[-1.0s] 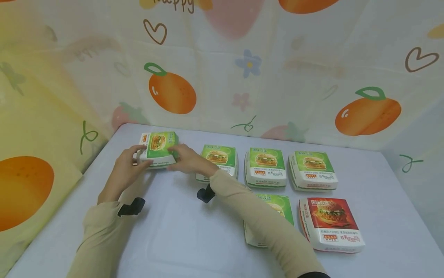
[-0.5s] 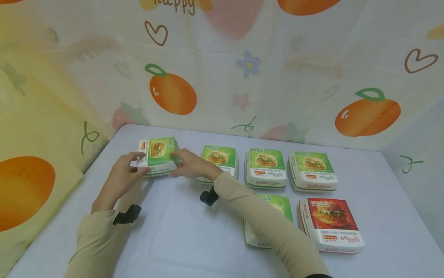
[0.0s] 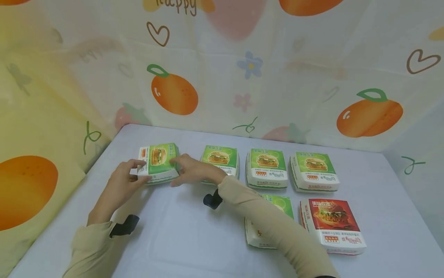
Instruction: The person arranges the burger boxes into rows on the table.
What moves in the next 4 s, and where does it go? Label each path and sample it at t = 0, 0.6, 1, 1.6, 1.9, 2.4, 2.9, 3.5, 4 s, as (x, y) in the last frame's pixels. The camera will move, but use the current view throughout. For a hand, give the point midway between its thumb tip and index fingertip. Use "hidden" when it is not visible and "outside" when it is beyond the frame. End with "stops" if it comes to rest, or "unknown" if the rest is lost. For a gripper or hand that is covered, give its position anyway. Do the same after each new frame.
green and white burger box: (158, 162) (160, 169) (162, 172) (166, 179) (167, 178) (167, 179) (165, 187) (174, 201) (183, 209)
left hand: (145, 171) (147, 181) (148, 185) (151, 194) (149, 186) (150, 166) (152, 177) (160, 194) (167, 203)
right hand: (166, 172) (169, 178) (172, 182) (177, 185) (178, 182) (172, 187) (179, 186) (187, 192) (196, 197)

